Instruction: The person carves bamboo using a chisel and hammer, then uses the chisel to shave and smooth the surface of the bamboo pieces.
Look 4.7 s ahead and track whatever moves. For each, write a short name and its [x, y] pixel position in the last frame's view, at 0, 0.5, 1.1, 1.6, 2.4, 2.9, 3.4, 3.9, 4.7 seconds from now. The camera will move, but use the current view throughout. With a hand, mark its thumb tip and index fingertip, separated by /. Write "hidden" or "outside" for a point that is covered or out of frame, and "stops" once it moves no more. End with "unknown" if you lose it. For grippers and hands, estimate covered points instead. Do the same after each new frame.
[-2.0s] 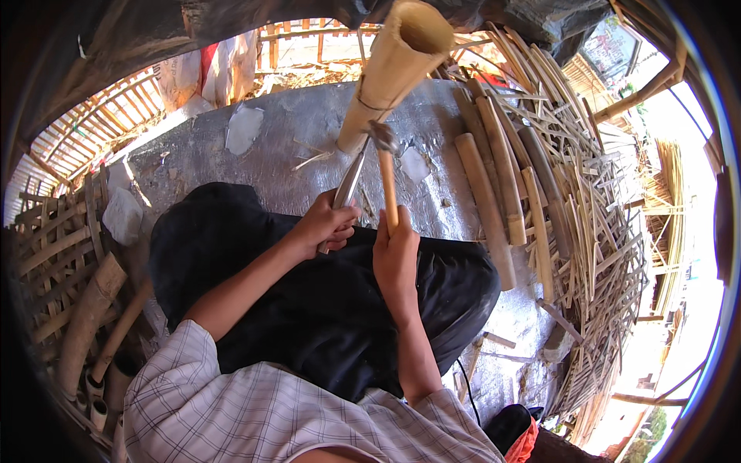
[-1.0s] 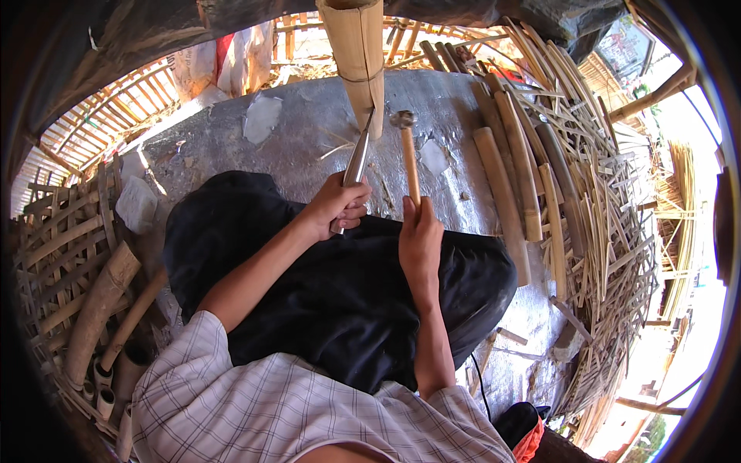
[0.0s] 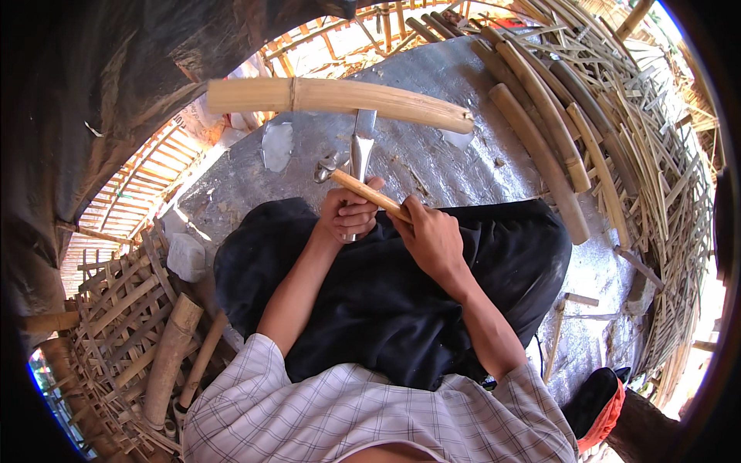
wide hollow bamboo tube: [345, 96] [372, 130] [369, 162] [355, 165] [343, 168] [343, 169] [342, 172] stops
steel chisel: [360, 162] [360, 168] [333, 162] [328, 123] [339, 118] [336, 116] [332, 117] stops
hammer with wooden handle: [364, 191] [390, 175] [427, 200] [412, 171] [391, 84] [368, 117] [359, 121] [387, 105] [387, 109]
left hand: [361, 190]/[358, 194] [367, 176]/[362, 184] [342, 162]/[342, 159] [347, 97]/[339, 117] [354, 100]/[349, 119] [352, 99]/[347, 117] [351, 100]/[345, 115] [351, 103]/[342, 120] [349, 108]/[343, 122]
right hand: [394, 215]/[412, 212] [400, 212]/[409, 217] [419, 208]/[434, 216] [413, 208]/[416, 219] [399, 156]/[416, 166] [390, 162]/[407, 159] [390, 163]/[406, 162] [398, 165]/[415, 169] [395, 166]/[413, 168]

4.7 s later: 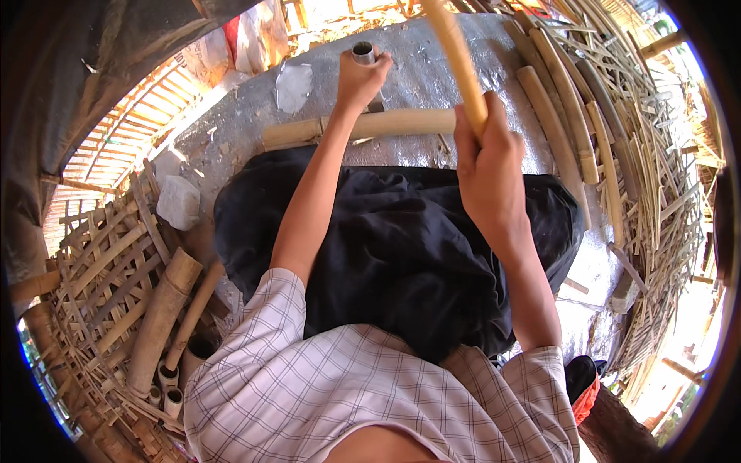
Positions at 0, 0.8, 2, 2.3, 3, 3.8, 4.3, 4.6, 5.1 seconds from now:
wide hollow bamboo tube: [368, 124] [370, 125] [369, 127] [372, 127] [385, 119] [379, 91] [352, 72] [369, 89] [378, 75]
steel chisel: [366, 66] [369, 68] [371, 69] [371, 69] [362, 98] [369, 129] [369, 116] [382, 127] [377, 118]
hammer with wooden handle: [459, 60] [455, 59] [417, 87] [415, 89] [494, 108] [478, 116] [489, 112] [460, 110] [469, 104]
left hand: [389, 55]/[380, 68] [389, 58]/[381, 72] [393, 60]/[385, 74] [394, 62]/[382, 77] [393, 81]/[375, 98] [380, 150]/[368, 150] [378, 124]/[366, 129] [387, 132]/[370, 140] [386, 130]/[374, 142]
right hand: [458, 118]/[473, 123] [475, 121]/[492, 130] [448, 149]/[465, 145] [446, 132]/[461, 132] [480, 140]/[481, 152] [464, 147]/[470, 156] [474, 146]/[478, 158] [458, 151]/[461, 169] [486, 155]/[488, 169]

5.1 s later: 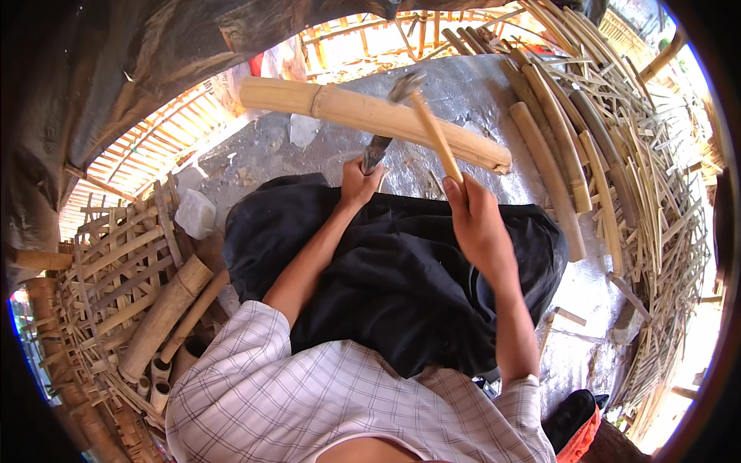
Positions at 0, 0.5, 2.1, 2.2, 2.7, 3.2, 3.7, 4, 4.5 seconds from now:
wide hollow bamboo tube: [376, 116] [366, 121] [374, 120] [374, 118] [367, 117] [373, 122] [350, 91] [342, 52] [388, 49]
steel chisel: [374, 154] [370, 156] [376, 157] [377, 156] [371, 153] [375, 158] [352, 132] [353, 114] [362, 107]
hammer with wooden handle: [437, 135] [397, 145] [526, 111] [471, 155] [418, 152] [429, 148] [472, 138] [453, 123] [434, 117]
left hand: [382, 165]/[371, 176] [377, 159]/[371, 167] [379, 162]/[373, 170] [379, 162]/[373, 170] [376, 154]/[371, 163] [377, 165]/[373, 172] [370, 146]/[360, 150] [374, 121]/[363, 120] [363, 135]/[359, 118]
right hand: [451, 178]/[457, 192] [417, 191]/[439, 194] [464, 178]/[475, 181] [448, 183]/[462, 182] [418, 196]/[431, 203] [434, 189]/[443, 201] [464, 159]/[466, 174] [451, 161]/[451, 179] [447, 166]/[457, 180]

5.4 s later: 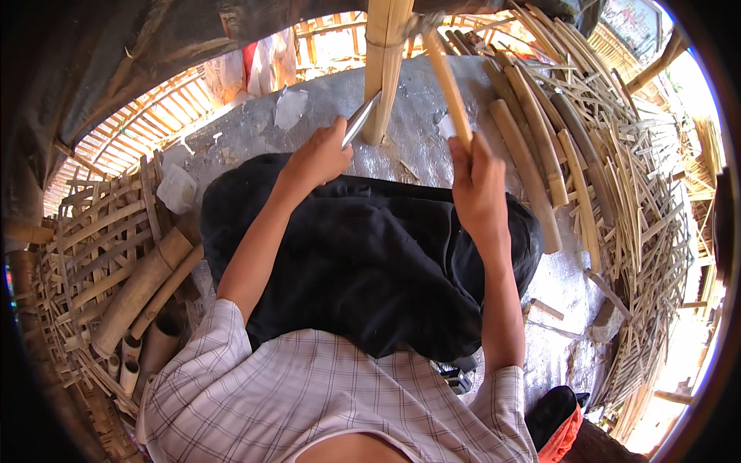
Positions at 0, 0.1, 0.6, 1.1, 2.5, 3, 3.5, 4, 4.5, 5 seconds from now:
wide hollow bamboo tube: [383, 60] [383, 60] [376, 53] [395, 50] [453, 65] [445, 59] [392, 32] [407, 51] [430, 52] [416, 50]
steel chisel: [358, 120] [356, 120] [353, 105] [365, 102] [387, 117] [371, 107] [355, 88] [366, 92] [360, 99] [368, 93]
hammer with wooden handle: [448, 87] [464, 80] [441, 73] [439, 87] [444, 162] stops
thick bamboo stick: [543, 130] [543, 130] [543, 130] [543, 130] [543, 130] [536, 122] [522, 103] [396, 65] [391, 90] [455, 66]
left hand: [349, 145]/[340, 135] [350, 143]/[339, 135] [346, 128]/[335, 119] [353, 128]/[347, 111] [382, 131]/[379, 113] [361, 124]/[357, 106] [354, 103]/[342, 99] [362, 106]/[354, 95] [356, 118]/[344, 111] [362, 111]/[349, 107]
right hand: [454, 146]/[468, 158] [454, 140]/[466, 150] [439, 127]/[452, 138] [437, 129]/[450, 139] [543, 176]/[560, 166] [546, 188]/[563, 181] [540, 194]/[548, 186] [470, 238]/[480, 213] [457, 220]/[469, 204] [475, 193]/[492, 179]

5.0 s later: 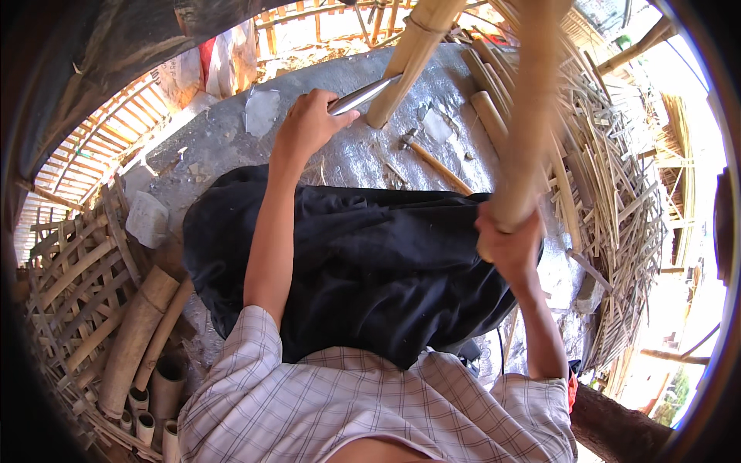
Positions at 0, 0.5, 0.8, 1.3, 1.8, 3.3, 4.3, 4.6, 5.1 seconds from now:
wide hollow bamboo tube: [413, 49] [382, 46] [381, 43] [381, 65] [380, 67] [367, 83] [427, 70] stops
steel chisel: [359, 96] [349, 89] [338, 99] [349, 85] [354, 91] [350, 115] [336, 98] [382, 56] [405, 68]
thick bamboo stick: [530, 122] [596, 141] [430, 128] [499, 144] [616, 175] [466, 138] [486, 101] [488, 98] [491, 116]
left hand: [354, 118]/[336, 112] [343, 111]/[325, 102] [327, 110]/[315, 97] [327, 113]/[322, 98] [331, 108]/[326, 94] [328, 142]/[319, 137] [331, 118]/[320, 117] [383, 70]/[369, 71] [408, 84]/[390, 76]
right hand: [486, 209]/[501, 193] [547, 179]/[564, 151] [470, 207]/[486, 183] [467, 185]/[489, 160] [560, 142]/[574, 120] [463, 188]/[481, 159] [475, 150]/[490, 139] [473, 151]/[483, 146] [457, 141]/[461, 151]

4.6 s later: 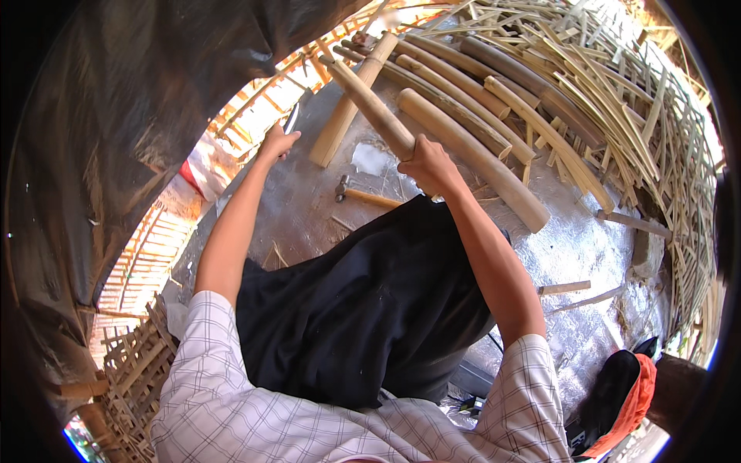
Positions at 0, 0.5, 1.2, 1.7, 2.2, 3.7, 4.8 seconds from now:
wide hollow bamboo tube: [351, 102] [351, 102] [307, 169] [305, 209] [305, 209] [300, 175] [248, 131]
steel chisel: [289, 123] [324, 115] [253, 191] [198, 267] [291, 208] [333, 151] [336, 170]
thick bamboo stick: [373, 110] [392, 124] [308, 243] [317, 198] [420, 135] [417, 158] [417, 158]
left hand: [298, 134]/[287, 143] [333, 129]/[317, 130] [298, 230]/[298, 219] [198, 307]/[191, 294] [300, 236]/[299, 231] [306, 157]/[296, 155] [268, 140]/[248, 135]
right hand: [403, 169]/[417, 155] [379, 170]/[400, 173] [311, 288]/[311, 293] [337, 277]/[349, 252] [476, 184]/[493, 167] [320, 163]/[337, 168] [322, 174]/[330, 171]

